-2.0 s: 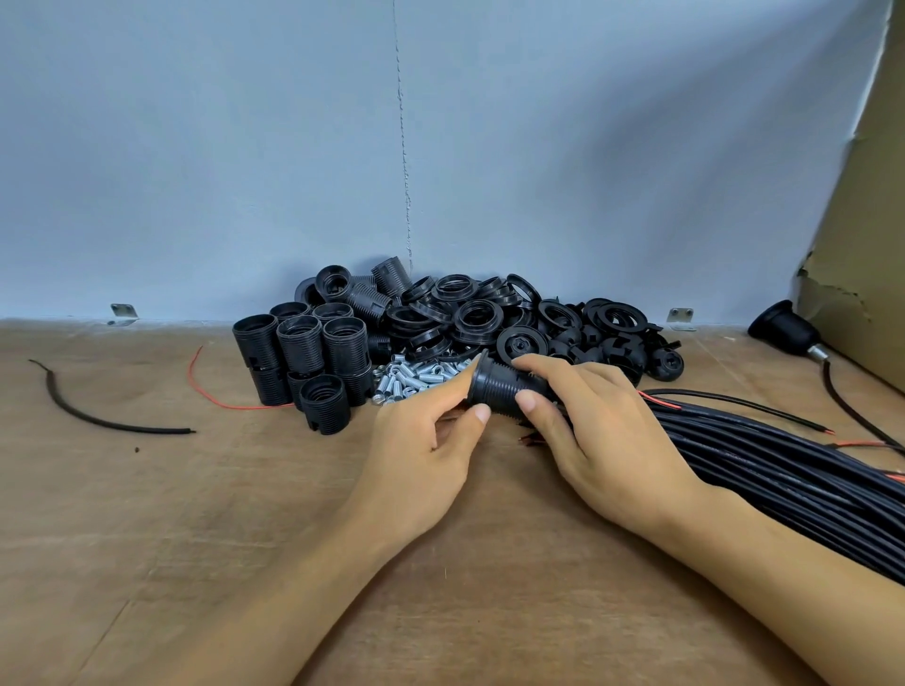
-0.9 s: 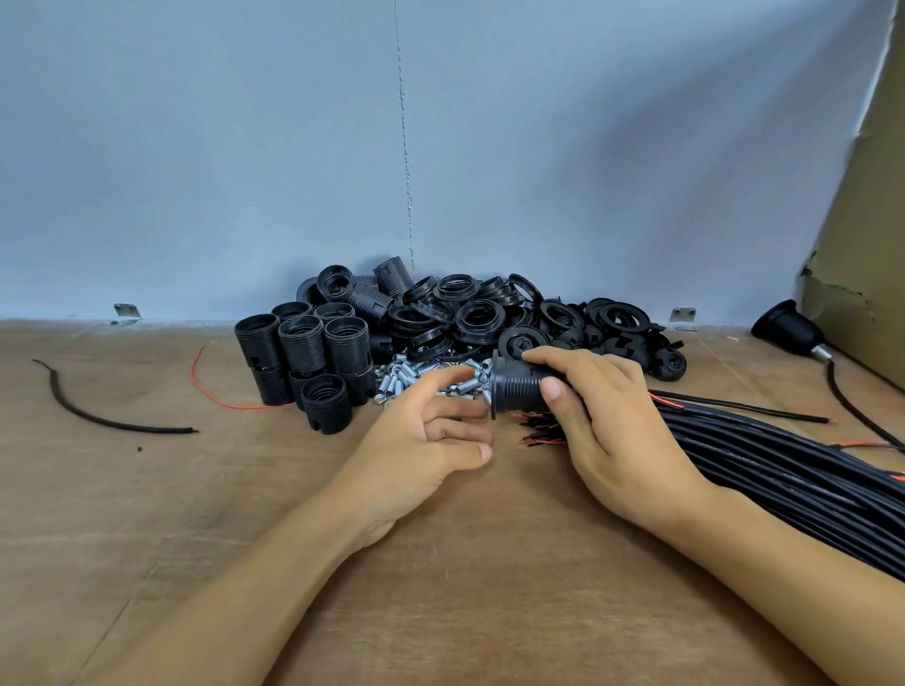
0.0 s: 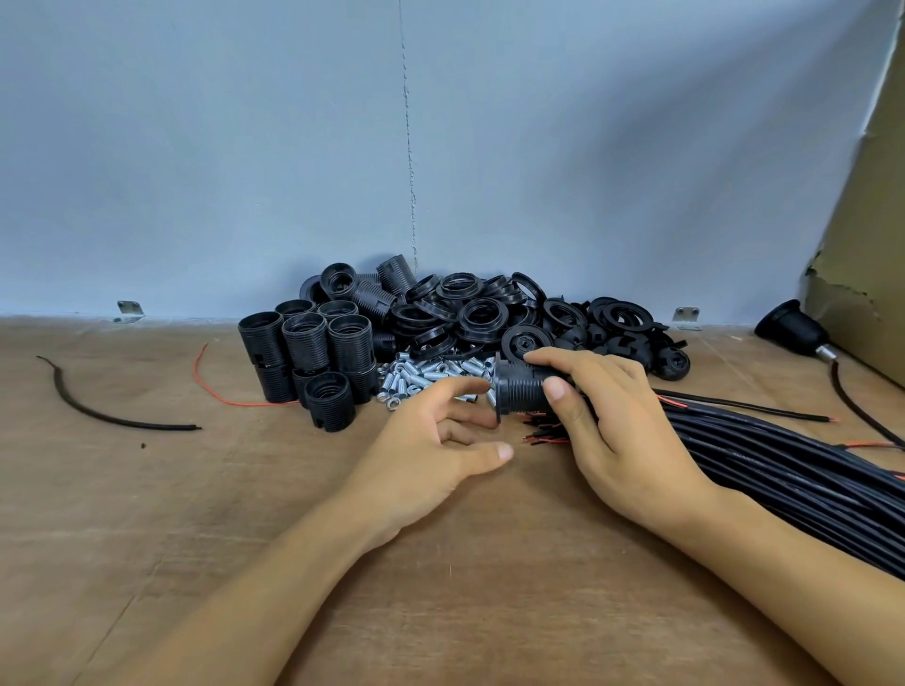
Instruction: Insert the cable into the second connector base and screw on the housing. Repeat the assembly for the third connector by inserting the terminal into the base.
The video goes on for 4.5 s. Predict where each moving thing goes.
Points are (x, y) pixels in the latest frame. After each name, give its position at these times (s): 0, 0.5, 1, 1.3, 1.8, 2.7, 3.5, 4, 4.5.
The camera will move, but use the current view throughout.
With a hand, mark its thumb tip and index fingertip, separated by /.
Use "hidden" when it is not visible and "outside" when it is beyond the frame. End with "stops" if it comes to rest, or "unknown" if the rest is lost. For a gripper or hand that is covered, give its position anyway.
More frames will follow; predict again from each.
black lamp socket with ring and cable: (525, 386) (522, 397) (526, 391) (528, 385) (519, 390) (603, 271) (731, 323) (756, 324) (756, 324)
left hand: (513, 448)/(498, 387) (516, 444)/(499, 362) (518, 447)/(488, 365) (512, 428)/(492, 378) (504, 395)/(498, 380) (475, 417)/(478, 368) (480, 431)/(497, 413) stops
right hand: (556, 377)/(532, 354) (556, 383)/(526, 363) (562, 375)/(533, 354) (564, 374)/(535, 354) (541, 392)/(520, 357) (616, 290)/(615, 248) (706, 348)/(706, 344) (717, 356)/(707, 352) (698, 326)/(677, 308)

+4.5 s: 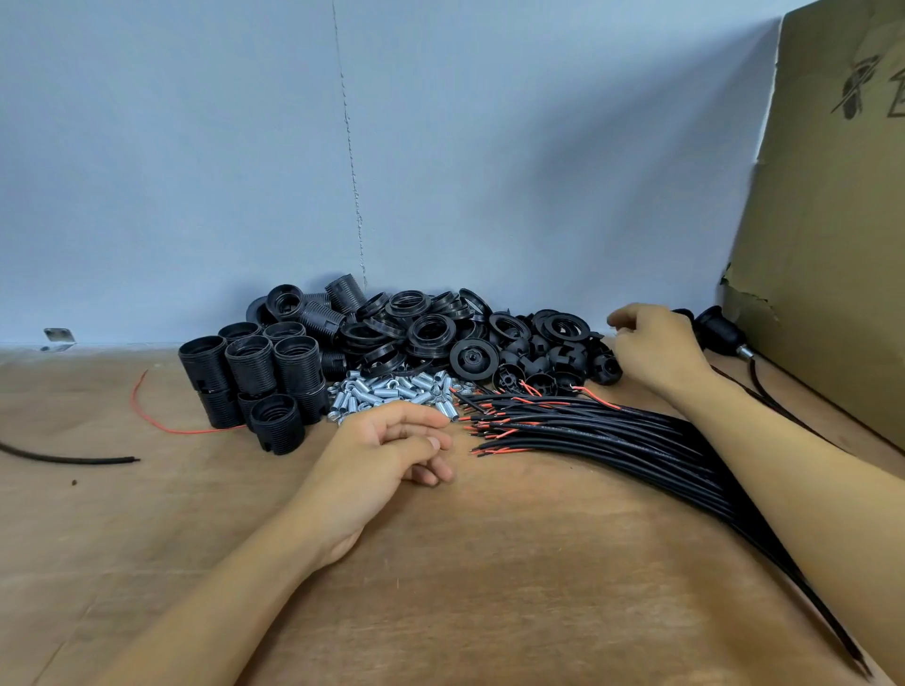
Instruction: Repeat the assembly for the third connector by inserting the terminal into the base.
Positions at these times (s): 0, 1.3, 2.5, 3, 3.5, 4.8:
small silver threaded tube: hidden (399, 430) (419, 408) stops
left hand: (428, 449)/(446, 428) (373, 432)/(376, 412) (396, 403)/(401, 399) (404, 405)/(418, 396) (405, 401)/(419, 401) (416, 420)/(416, 395)
right hand: (628, 334)/(610, 318) (417, 438)/(402, 421) (431, 418)/(423, 405) (435, 410)/(426, 397) (431, 411)/(425, 398) (424, 414)/(429, 399)

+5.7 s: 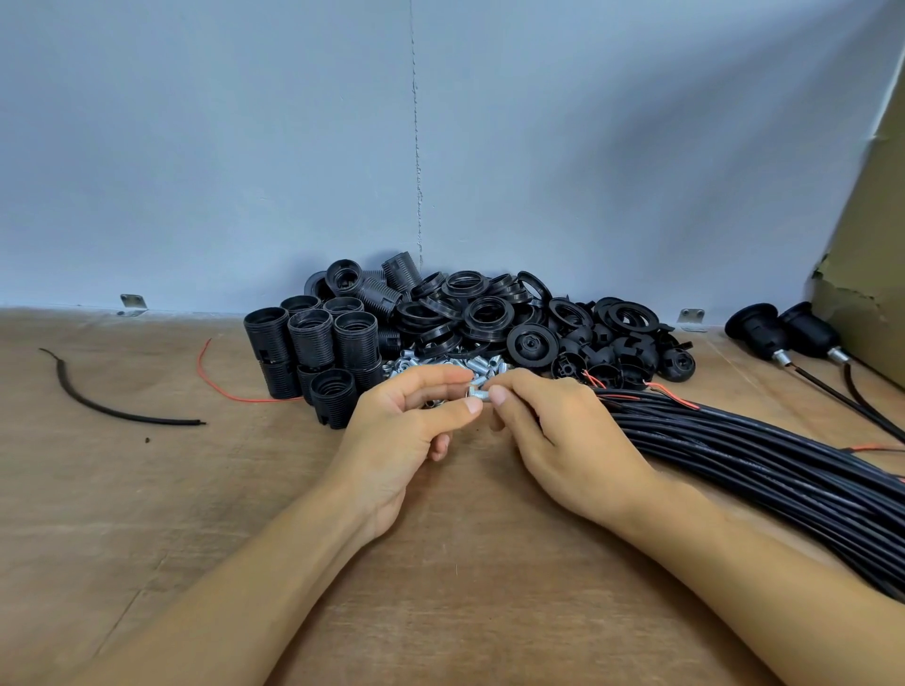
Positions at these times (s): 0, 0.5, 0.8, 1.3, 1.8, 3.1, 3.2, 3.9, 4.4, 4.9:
small silver threaded tube: (479, 395) (483, 397) (478, 396) (484, 400) (482, 398) (476, 398) (477, 398) (480, 398) (484, 405) (490, 413)
left hand: (479, 408)/(473, 372) (480, 411)/(468, 367) (480, 410)/(468, 367) (483, 415)/(473, 372) (480, 413)/(474, 373) (479, 411)/(476, 378) (479, 412)/(476, 378) (477, 412)/(475, 381) (479, 409)/(478, 395) (487, 430)/(481, 406)
right hand: (488, 395)/(481, 390) (478, 416)/(478, 382) (482, 405)/(477, 383) (484, 423)/(483, 393) (483, 407)/(475, 391) (487, 397)/(478, 392) (484, 407)/(476, 379) (499, 387)/(481, 390) (556, 318)/(543, 312) (620, 417)/(608, 413)

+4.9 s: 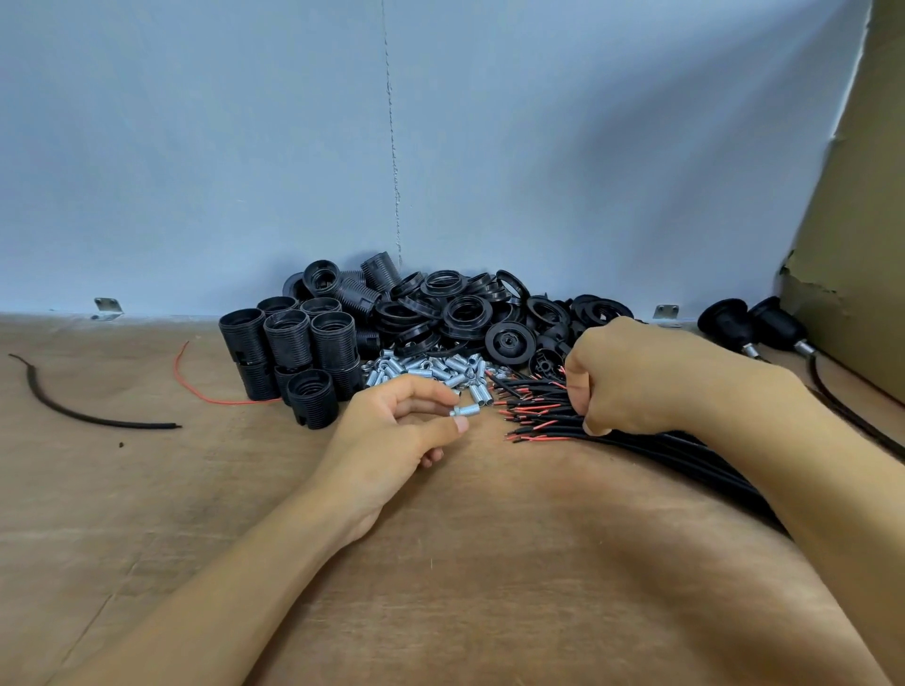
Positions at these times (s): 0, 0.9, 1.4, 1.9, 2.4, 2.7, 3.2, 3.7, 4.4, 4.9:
small silver threaded tube: (467, 410) (455, 401) (440, 391) (436, 390) (443, 394) (445, 393) (440, 392) (434, 390) (456, 384) (448, 383)
black cable with red wire ends: hidden (515, 374) (494, 379) (495, 383) (494, 386) (495, 386) (498, 370) (489, 385) (478, 388) (498, 392)
left hand: (464, 427)/(458, 403) (448, 411)/(455, 389) (432, 400)/(438, 380) (432, 394)/(436, 378) (432, 397)/(436, 379) (437, 397)/(438, 379) (431, 397)/(432, 378) (429, 391)/(433, 376) (452, 380)/(446, 371) (443, 383)/(438, 377)
right hand: (592, 412)/(581, 407) (540, 375)/(530, 371) (514, 381)/(508, 375) (517, 386)/(509, 380) (518, 387)/(513, 383) (518, 388)/(513, 385) (519, 377)/(511, 372) (507, 389)/(503, 384) (477, 399)/(476, 380) (571, 273)/(552, 294)

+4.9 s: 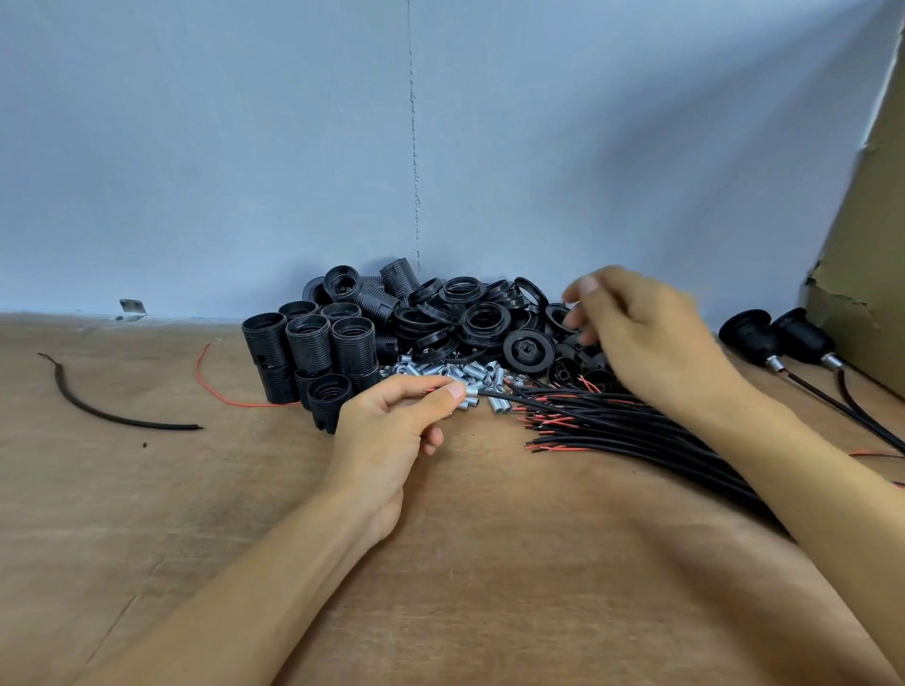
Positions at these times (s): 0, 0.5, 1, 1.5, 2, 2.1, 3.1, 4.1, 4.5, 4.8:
small silver threaded tube: (468, 390) (473, 396) (468, 399) (476, 432) (461, 432) (464, 422) (469, 398) (471, 392) (463, 390) (449, 377)
black cable with red wire ends: (518, 400) (525, 407) (522, 414) (503, 437) (501, 435) (501, 431) (484, 430) stops
black round socket base cap: hidden (597, 365) (603, 329) (497, 394) (499, 399) (504, 397) (486, 394) (479, 388) stops
left hand: (463, 390)/(457, 384) (466, 395)/(461, 389) (453, 395)/(458, 382) (471, 439)/(472, 411) (464, 425)/(478, 415) (461, 409)/(473, 406) (466, 407)/(460, 391) (463, 391)/(461, 383) (465, 393)/(463, 384) (445, 381)/(441, 369)
right hand: (594, 282)/(574, 303) (585, 373)/(586, 362) (604, 337)/(588, 322) (510, 381)/(504, 374) (512, 383)/(504, 377) (515, 381)/(508, 374) (506, 378)/(479, 367) (495, 391)/(479, 364) (493, 391)/(478, 364) (486, 391)/(482, 362)

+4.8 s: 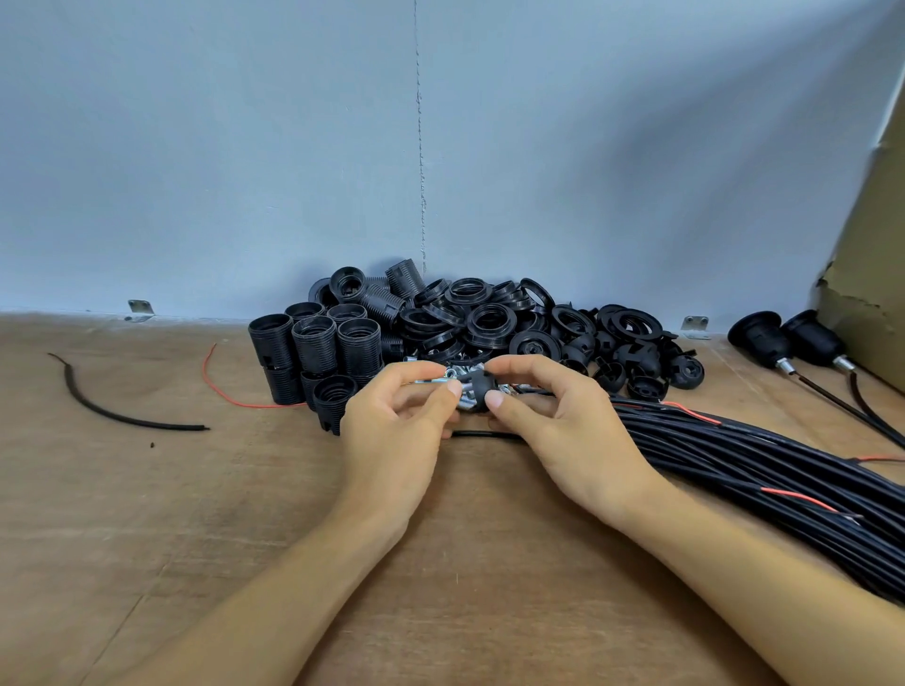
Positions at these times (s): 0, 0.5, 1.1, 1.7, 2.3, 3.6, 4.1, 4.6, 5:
small silver threaded tube: (455, 379) (484, 393) (500, 366) (494, 383) (501, 384) (484, 387) (497, 386) stops
left hand: (451, 383)/(447, 371) (469, 385)/(475, 385) (477, 401)/(475, 367) (460, 403)/(462, 360) (469, 405)/(468, 359) (460, 401)/(458, 365) (467, 401)/(467, 371) (471, 380)/(481, 380) (460, 369)/(482, 392)
right hand: (492, 393)/(488, 364) (488, 400)/(479, 379) (505, 371)/(493, 363) (503, 390)/(494, 379) (515, 363)/(511, 419) (484, 416)/(488, 414) (500, 395)/(495, 381) (501, 390)/(491, 375) (499, 389)/(490, 374)

